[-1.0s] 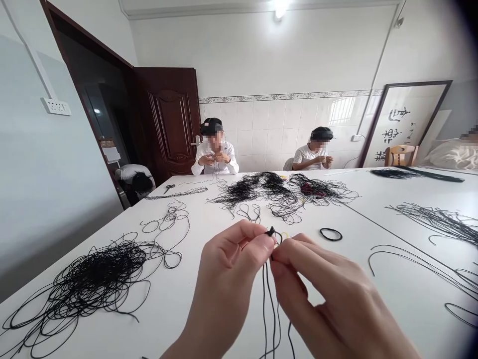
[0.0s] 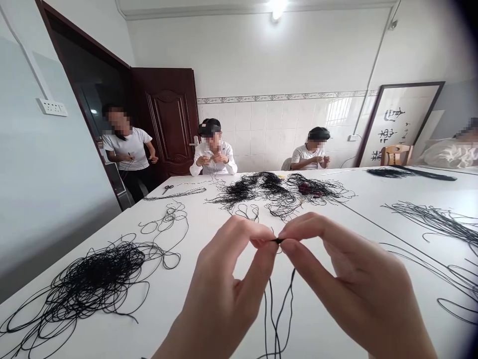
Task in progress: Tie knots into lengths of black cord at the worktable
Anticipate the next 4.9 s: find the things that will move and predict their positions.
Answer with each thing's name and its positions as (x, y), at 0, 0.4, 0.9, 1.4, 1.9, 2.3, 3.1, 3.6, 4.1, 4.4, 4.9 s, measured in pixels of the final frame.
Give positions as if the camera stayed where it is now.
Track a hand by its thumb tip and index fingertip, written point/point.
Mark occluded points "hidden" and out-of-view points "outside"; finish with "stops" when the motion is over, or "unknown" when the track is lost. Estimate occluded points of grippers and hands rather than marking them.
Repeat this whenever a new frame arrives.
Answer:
knotted black cord: (278, 241) (283, 248) (286, 248) (279, 244) (275, 248) (272, 241) (268, 240) (272, 244) (279, 243) (292, 251) (283, 257)
left hand: (266, 242)/(276, 250) (270, 251)/(281, 258) (267, 252)/(283, 258) (276, 241)/(278, 264) (271, 247)/(271, 260) (261, 243)/(264, 258) (250, 249)/(251, 267) (257, 247)/(265, 262) (263, 246)/(273, 260) (263, 252)/(290, 253) (277, 259)/(273, 274)
right hand: (287, 241)/(288, 251) (290, 239)/(291, 263) (287, 239)/(291, 257) (294, 233)/(291, 247) (287, 246)/(287, 255) (289, 247)/(292, 251) (270, 263)/(278, 288) (275, 269)/(273, 304) (290, 268)/(295, 272) (297, 246)/(293, 255) (295, 253)/(290, 262)

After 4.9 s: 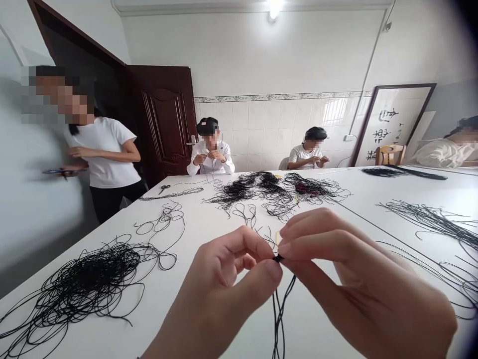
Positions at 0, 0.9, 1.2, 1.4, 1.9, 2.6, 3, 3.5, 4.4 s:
knotted black cord: (279, 258) (278, 255) (276, 258) (279, 257) (283, 261) (283, 256) (284, 260) (284, 266) (288, 270)
left hand: (273, 260)/(268, 276) (263, 251)/(265, 271) (264, 253)/(263, 272) (272, 258)/(266, 275) (275, 262)/(268, 282) (282, 261)/(270, 273) (284, 270)/(271, 274) (282, 267)/(272, 274) (291, 271)/(279, 280)
right hand: (291, 253)/(285, 263) (293, 254)/(288, 263) (285, 253)/(284, 263) (288, 255)/(287, 261) (289, 259)/(289, 269) (287, 253)/(290, 258) (290, 255)/(291, 264) (293, 254)/(291, 272) (301, 252)/(294, 274)

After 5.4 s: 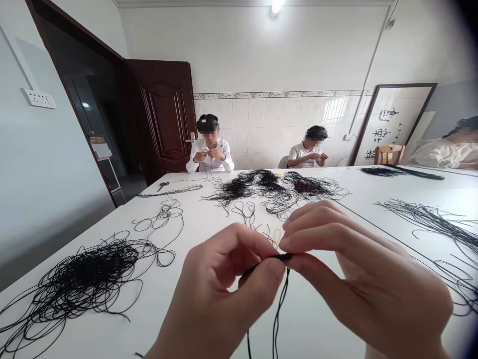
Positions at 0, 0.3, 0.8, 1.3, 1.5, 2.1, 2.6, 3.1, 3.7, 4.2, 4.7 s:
knotted black cord: (284, 257) (281, 257) (278, 248) (270, 242) (272, 245) (276, 245) (283, 248) (280, 256) (279, 260) (286, 260) (288, 264)
left hand: (278, 257)/(276, 268) (276, 256)/(274, 267) (267, 251)/(268, 265) (260, 250)/(260, 263) (260, 249)/(260, 265) (259, 245)/(263, 259) (257, 247)/(284, 249) (274, 253)/(262, 268) (268, 256)/(268, 276) (267, 259)/(279, 271) (266, 269)/(277, 283)
right hand: (286, 251)/(285, 255) (286, 251)/(286, 258) (290, 253)/(290, 250) (271, 257)/(278, 285) (273, 266)/(288, 313) (263, 280)/(286, 331) (290, 249)/(287, 255) (289, 252)/(287, 259) (292, 255)/(286, 266) (295, 255)/(293, 267) (294, 257)/(295, 267)

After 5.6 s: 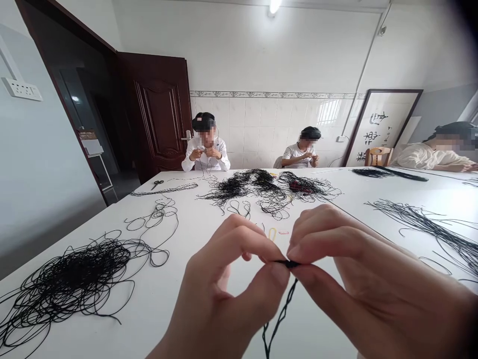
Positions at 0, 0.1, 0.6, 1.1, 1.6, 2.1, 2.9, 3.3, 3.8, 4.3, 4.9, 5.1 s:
knotted black cord: (290, 264) (292, 265) (293, 266) (286, 264) (278, 250) (277, 247) (270, 247) (288, 263) (279, 264) stops
left hand: (273, 262)/(280, 281) (272, 262)/(283, 279) (273, 268)/(275, 286) (272, 269)/(270, 286) (273, 256)/(264, 282) (270, 257)/(280, 279) (268, 255)/(262, 281) (273, 270)/(276, 296) (268, 254)/(264, 284) (271, 261)/(261, 278) (271, 261)/(267, 278) (271, 266)/(265, 283)
right hand: (292, 255)/(298, 268) (296, 253)/(300, 270) (298, 261)/(304, 275) (287, 255)/(294, 267) (287, 283)/(322, 318) (292, 273)/(307, 318) (294, 272)/(308, 295) (292, 257)/(286, 264) (284, 252)/(287, 264) (286, 254)/(288, 265) (287, 260)/(291, 269) (286, 259)/(295, 269)

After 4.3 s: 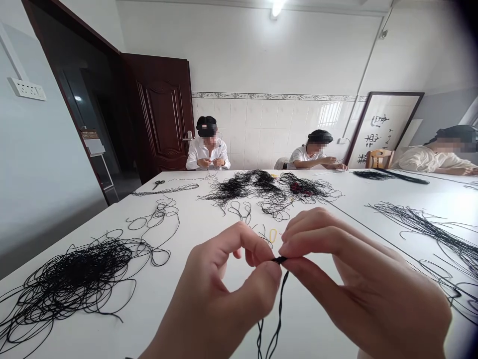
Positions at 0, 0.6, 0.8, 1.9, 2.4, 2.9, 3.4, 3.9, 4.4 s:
knotted black cord: (279, 260) (280, 260) (281, 262) (285, 267) stops
left hand: (271, 260)/(261, 276) (271, 260)/(267, 276) (272, 265)/(265, 281) (266, 272)/(269, 278) (270, 259)/(275, 281) (271, 257)/(276, 282) (270, 259)/(271, 295) (271, 258)/(281, 297) (271, 259)/(270, 289)
right hand: (286, 254)/(288, 265) (287, 260)/(290, 268) (286, 259)/(294, 267) (292, 256)/(300, 273) (291, 256)/(294, 268) (290, 256)/(293, 266) (290, 259)/(295, 274) (293, 260)/(299, 277) (290, 257)/(297, 272)

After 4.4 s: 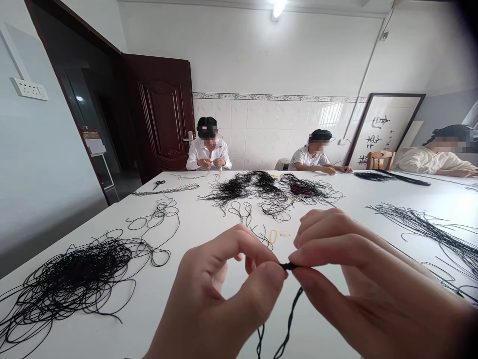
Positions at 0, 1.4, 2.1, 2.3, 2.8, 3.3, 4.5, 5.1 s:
left hand: (272, 261)/(272, 291) (266, 266)/(273, 276) (268, 271)/(276, 281) (265, 271)/(275, 279) (271, 270)/(280, 283) (273, 256)/(276, 274) (274, 250)/(273, 277) (277, 257)/(280, 280)
right hand: (292, 259)/(299, 275) (294, 268)/(300, 279) (291, 261)/(298, 275) (292, 263)/(298, 276) (294, 257)/(297, 271) (290, 257)/(295, 262) stops

